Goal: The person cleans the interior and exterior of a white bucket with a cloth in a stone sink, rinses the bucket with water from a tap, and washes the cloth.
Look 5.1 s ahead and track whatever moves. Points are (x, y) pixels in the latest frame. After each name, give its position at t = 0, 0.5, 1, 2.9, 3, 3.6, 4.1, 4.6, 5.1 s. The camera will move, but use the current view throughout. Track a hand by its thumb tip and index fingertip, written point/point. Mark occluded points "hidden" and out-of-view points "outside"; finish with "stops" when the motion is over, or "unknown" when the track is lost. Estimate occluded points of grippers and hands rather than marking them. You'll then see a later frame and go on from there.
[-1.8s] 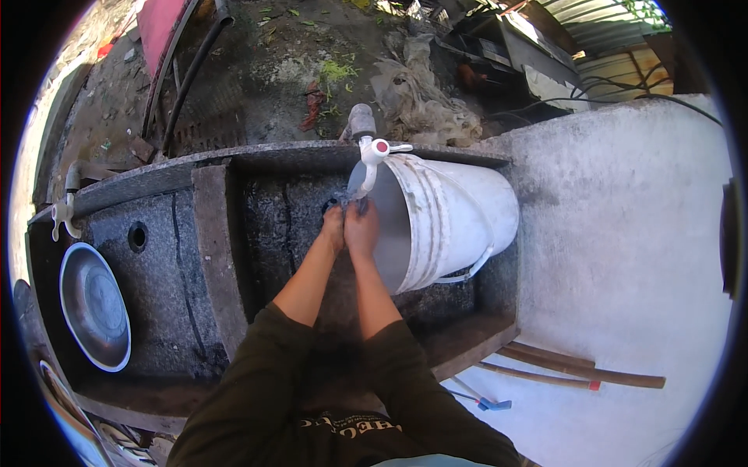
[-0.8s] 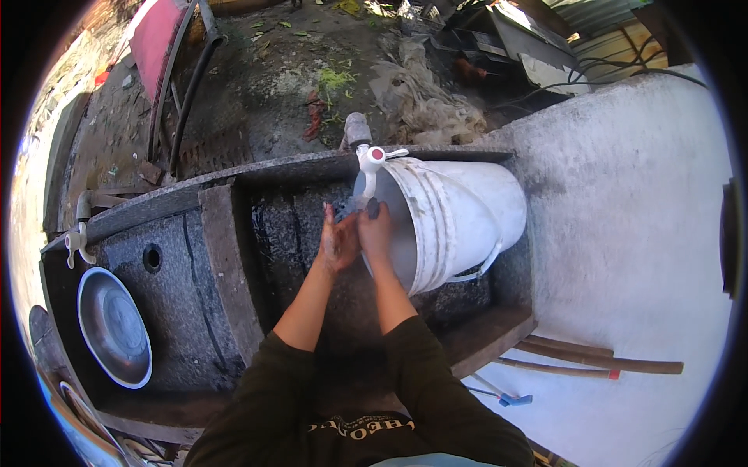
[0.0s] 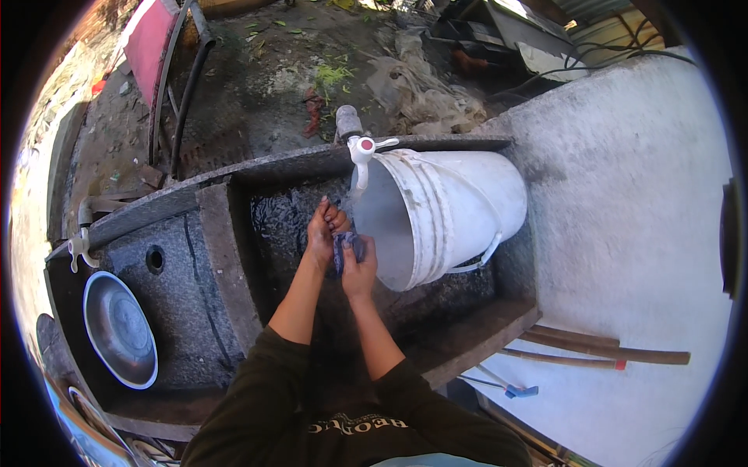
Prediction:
dark blue cloth: (347, 249) (353, 230) (359, 214) (339, 246) (347, 230) (340, 232) (338, 244) (335, 224) (328, 206)
left hand: (328, 197)/(330, 220) (351, 212)/(349, 225) (351, 197)/(348, 208) (322, 201)/(322, 221) (327, 211)/(324, 230) (316, 228)/(319, 217) (330, 240)/(332, 235) (332, 226)/(331, 202) (306, 183)/(314, 191)
right hand: (349, 240)/(355, 238) (355, 211)/(354, 213) (360, 211)/(359, 212) (349, 224)/(352, 225) (356, 215)/(353, 218) (370, 230)/(366, 235) (362, 234)/(355, 228) (344, 218)/(338, 203) (369, 209)/(370, 202)

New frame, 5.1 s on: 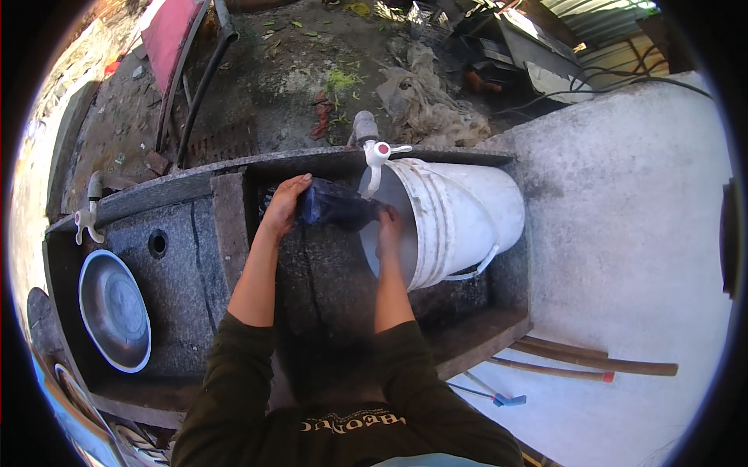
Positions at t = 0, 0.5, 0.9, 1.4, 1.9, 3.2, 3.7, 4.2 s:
dark blue cloth: (333, 205) (348, 218) (359, 211) (357, 216) (367, 249) (355, 218) (327, 203) (345, 197)
left hand: (316, 181)/(323, 190) (383, 207)/(376, 211) (404, 202)/(394, 207) (352, 163)/(352, 172) (410, 267)/(399, 261) (390, 217)/(385, 212) (371, 206)/(367, 208) (346, 183)/(335, 188)
right hand: (372, 212)/(373, 206) (371, 205)/(362, 201) (382, 186)/(364, 183) (377, 235)/(371, 232) (382, 234)/(365, 227) (373, 209)/(362, 204) (368, 206)/(355, 200) (398, 208)/(362, 199)

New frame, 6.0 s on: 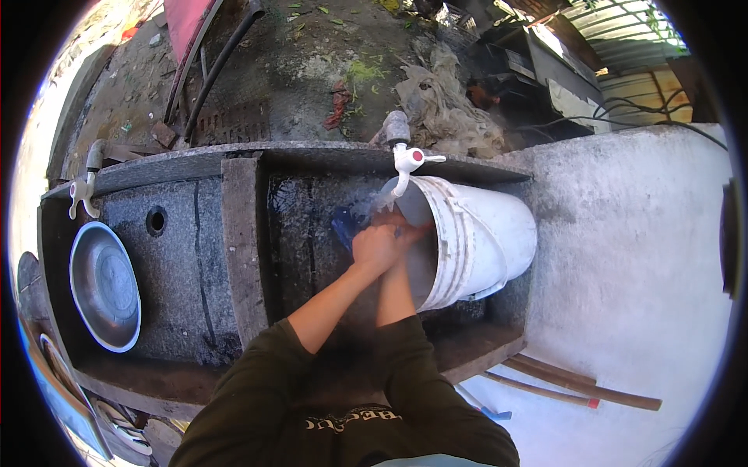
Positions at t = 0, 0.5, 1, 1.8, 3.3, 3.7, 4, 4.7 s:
dark blue cloth: (347, 226) (339, 231) (322, 228) (338, 223) (365, 206) (363, 209) (362, 211) (359, 216)
left hand: (402, 234)/(389, 236) (385, 231)/(378, 228) (377, 236)/(369, 225) (378, 217)/(370, 215) (376, 226)/(378, 217) (379, 203)/(365, 180) (373, 186)/(348, 169) (363, 198)/(353, 192)
right hand: (416, 228)/(387, 202) (354, 218)/(350, 214) (334, 239)/(341, 218) (374, 223)/(363, 227) (403, 203)/(378, 196) (373, 196)/(361, 184) (355, 190)/(352, 185) (364, 224)/(367, 215)

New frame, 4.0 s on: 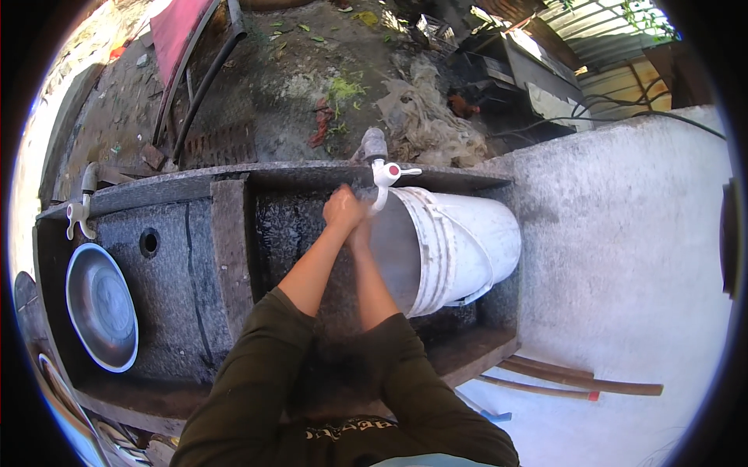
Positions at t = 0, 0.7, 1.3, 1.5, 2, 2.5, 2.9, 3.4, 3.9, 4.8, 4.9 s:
white plastic bucket: (443, 248) (443, 248) (441, 272) (459, 287) (494, 346) (485, 361) (475, 390) (373, 415) (450, 383) (459, 331) (457, 322)
dark blue cloth: (358, 226) (356, 231) (360, 242) (365, 274) (441, 319) (395, 389) (501, 461) (502, 434) outside (371, 395) (379, 388)
left hand: (368, 201)/(343, 186) (359, 214)/(349, 208) (353, 217)/(366, 220) (363, 256)/(376, 245) (443, 310)/(468, 278) (427, 402)/(407, 327) outside/(524, 395) (527, 421)/(514, 377) outside/(525, 413) (364, 367)/(376, 359) (367, 355)/(390, 349)
right hand: (350, 206)/(348, 200) (361, 238)/(363, 230) (476, 298)/(502, 267) (516, 317)/(537, 291) (501, 371)/(517, 344) (480, 397)/(487, 368) (446, 385)/(434, 366) (341, 373)/(317, 364) (424, 358)/(406, 344) (533, 328)/(532, 289) (530, 304)/(527, 270)

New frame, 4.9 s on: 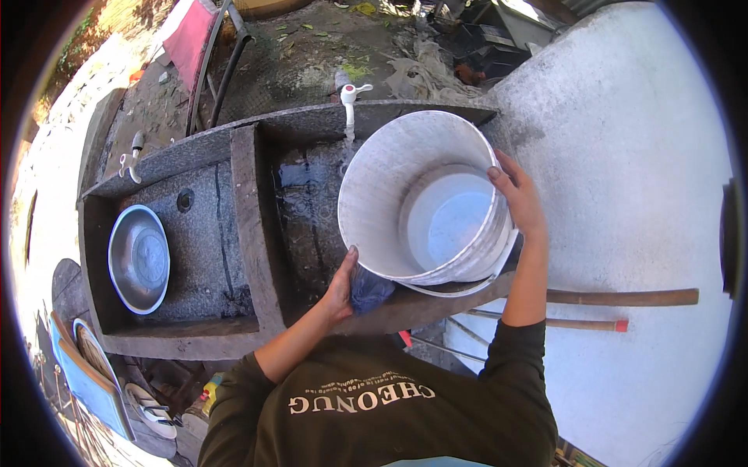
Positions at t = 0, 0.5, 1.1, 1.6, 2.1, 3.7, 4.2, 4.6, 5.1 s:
white plastic bucket: (425, 201) (379, 167) (391, 184) (393, 187) (375, 173) (336, 191) (334, 194) (330, 185) (330, 185)
dark blue cloth: (369, 290) (334, 231) (301, 229) (344, 235) (298, 188) (253, 159) (247, 171) (242, 188) (236, 214)
left hand: (352, 247)/(382, 253) (305, 188)/(337, 193) (293, 219)/(293, 203) (328, 202)/(350, 210) (285, 155)/(300, 159) (251, 132)/(259, 134) (245, 143)/(252, 147) (237, 161)/(244, 164) (217, 186)/(237, 187)
right hand: (491, 171)/(495, 154) (415, 91)/(427, 96) (415, 101)/(429, 103) (404, 105)/(425, 107) (423, 88)/(437, 97) (421, 118)/(407, 133) (414, 126)/(407, 139) (410, 140)/(406, 150) (418, 152)/(407, 159)

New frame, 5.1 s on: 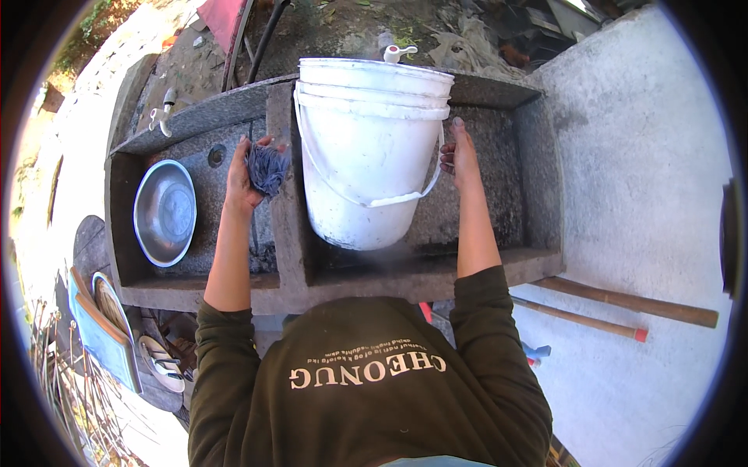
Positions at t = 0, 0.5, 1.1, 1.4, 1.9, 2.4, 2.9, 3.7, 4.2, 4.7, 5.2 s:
dark blue cloth: (267, 168) (270, 183) hidden hidden hidden (474, 212) (308, 237) (258, 243) (234, 202) (246, 209) (240, 213)
round metal bowl: (165, 214) (165, 214) (165, 214) (165, 214) (165, 214) (165, 214) (165, 214) (158, 217) (107, 236) (105, 302) (114, 292)
left hand: (248, 139)/(270, 141) (236, 162)/(264, 152) (490, 244)/(486, 244) (531, 215)/(510, 222) (520, 207)/(502, 194) (475, 227)/(472, 193) (291, 214)/(295, 212) (184, 236)/(193, 238) (139, 270)/(142, 266) (136, 317)/(138, 314) (142, 317)/(145, 316)
right hand: (458, 121)/(446, 128) (460, 154)/(447, 149) (431, 249)/(427, 229) (446, 220)/(446, 210) (454, 197)/(451, 179) (492, 204)/(479, 191) (298, 226)/(303, 214) (260, 244)/(259, 227) (237, 203)/(234, 192) (250, 208)/(246, 195) (243, 213)/(241, 199)

